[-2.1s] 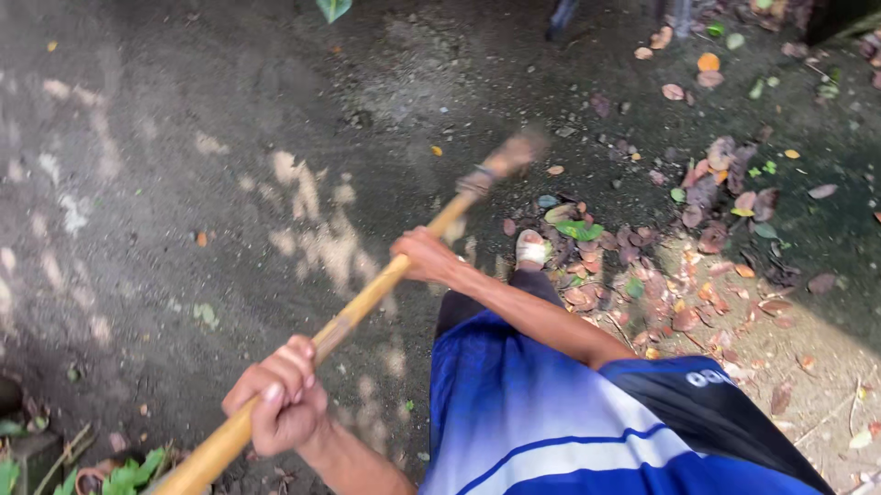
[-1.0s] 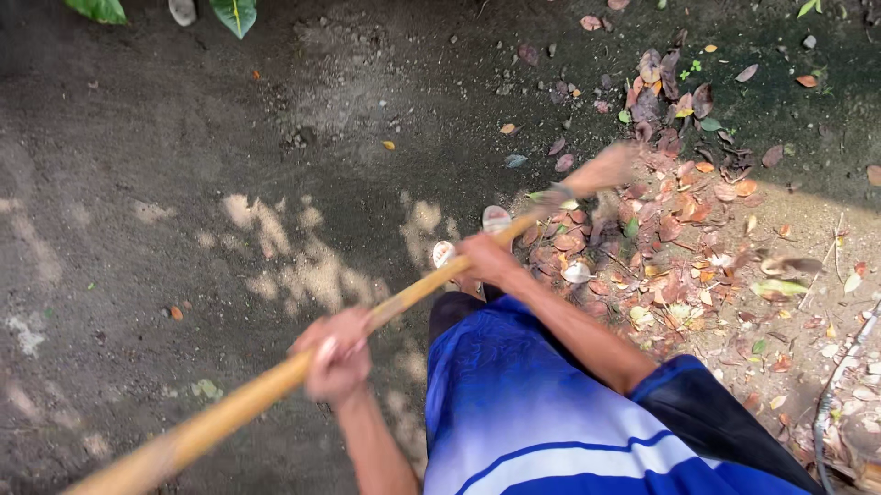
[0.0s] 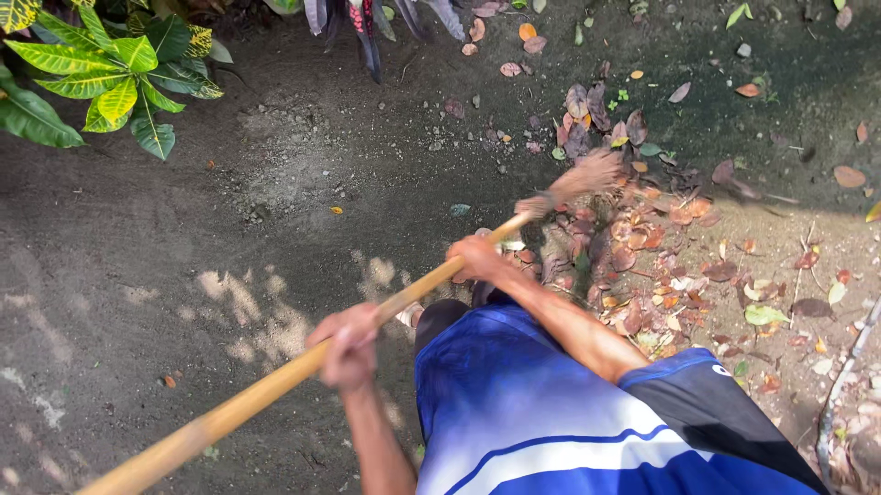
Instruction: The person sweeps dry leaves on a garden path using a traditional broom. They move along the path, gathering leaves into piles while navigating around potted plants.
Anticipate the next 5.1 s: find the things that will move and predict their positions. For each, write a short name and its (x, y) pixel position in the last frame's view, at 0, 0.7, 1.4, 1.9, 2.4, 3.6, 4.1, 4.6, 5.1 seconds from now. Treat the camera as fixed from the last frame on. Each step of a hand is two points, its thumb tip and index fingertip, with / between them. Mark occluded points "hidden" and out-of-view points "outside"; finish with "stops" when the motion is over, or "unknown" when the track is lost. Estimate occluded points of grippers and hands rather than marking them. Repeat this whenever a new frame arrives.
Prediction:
long wooden-handled stick broom: (424, 285) (488, 231) (362, 223) (426, 141) (337, 58) outside outside outside outside
left hand: (346, 334)/(353, 338) (490, 238)/(481, 253) (341, 318)/(350, 330) (369, 110)/(372, 136) (255, 42)/(266, 76) outside outside outside outside
right hand: (453, 278)/(448, 261) (507, 212)/(511, 210) (364, 225)/(360, 218) (466, 155)/(470, 152) (355, 95)/(361, 90) outside outside outside outside

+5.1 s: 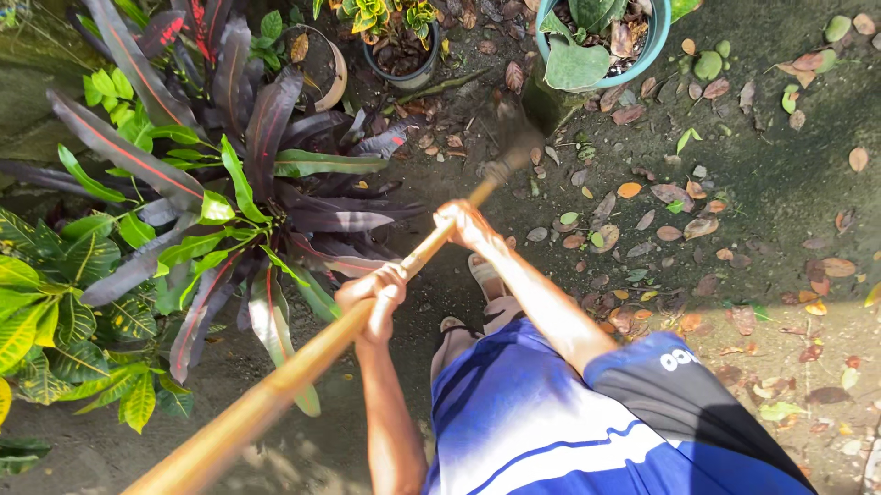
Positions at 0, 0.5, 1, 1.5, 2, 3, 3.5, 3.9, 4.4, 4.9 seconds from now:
long wooden-handled stick broom: (417, 257) (352, 288) (340, 302) (355, 321) (358, 321) (343, 323) (388, 328) (425, 266) (391, 322) (445, 308)
left hand: (398, 288)/(384, 306) (335, 359)/(336, 370) (241, 435)/(253, 440) (228, 449)/(240, 453) (282, 397)/(290, 411) (277, 476)/(279, 477) (278, 426)/(288, 435) (429, 320)/(423, 334) outside/(293, 494) (400, 350)/(400, 364)
right hand: (430, 234)/(436, 233) (364, 243)/(360, 236) (368, 266)/(364, 255) (391, 273)/(373, 271) (386, 296)/(383, 292) (355, 296)/(352, 293) (410, 307)/(408, 298) (421, 217)/(428, 215) (401, 295)/(402, 291) (475, 286)/(476, 280)

